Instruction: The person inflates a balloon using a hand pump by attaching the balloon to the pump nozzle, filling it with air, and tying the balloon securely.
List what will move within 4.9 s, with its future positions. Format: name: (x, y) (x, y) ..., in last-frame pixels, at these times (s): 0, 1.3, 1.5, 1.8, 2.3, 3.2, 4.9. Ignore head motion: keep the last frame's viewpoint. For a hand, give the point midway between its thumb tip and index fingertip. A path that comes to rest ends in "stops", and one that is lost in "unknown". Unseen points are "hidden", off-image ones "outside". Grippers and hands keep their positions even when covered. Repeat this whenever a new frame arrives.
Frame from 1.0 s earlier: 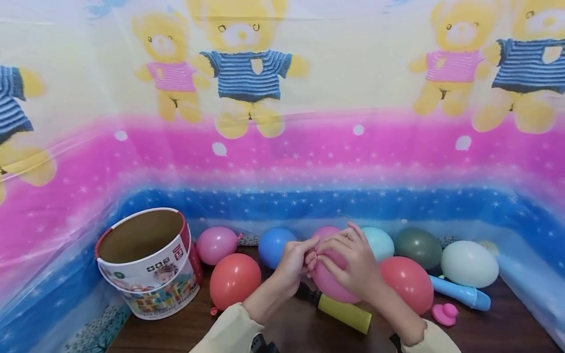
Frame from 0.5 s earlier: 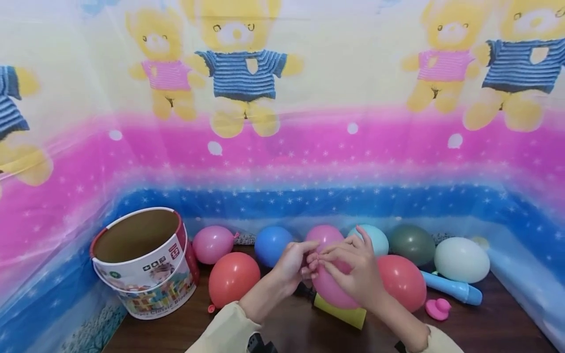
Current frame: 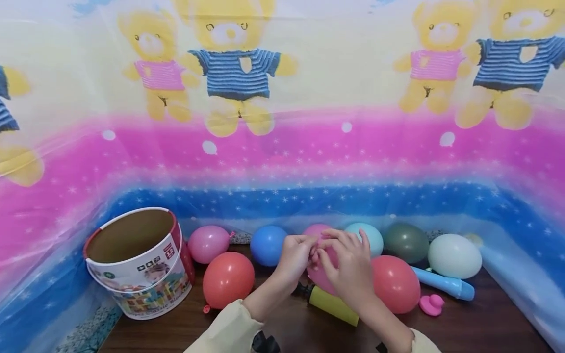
pink balloon: (331, 269) (335, 265) (335, 254) (334, 257) (333, 266) (333, 267) hidden
left hand: (311, 243) (314, 244) (311, 242) (308, 241) (310, 232) (316, 243) (326, 239)
right hand: (313, 245) (313, 249) (309, 252) (310, 260) (308, 239) (323, 236) unknown

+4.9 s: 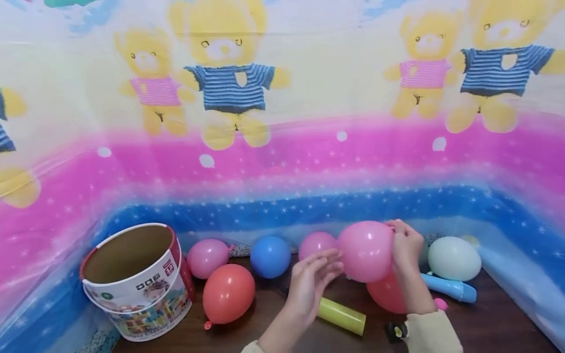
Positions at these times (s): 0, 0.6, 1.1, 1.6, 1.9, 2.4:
pink balloon: hidden (340, 277) (328, 279) (321, 284) (322, 277) hidden
left hand: (329, 246) (347, 232) (335, 241) (328, 248) (326, 238) unknown

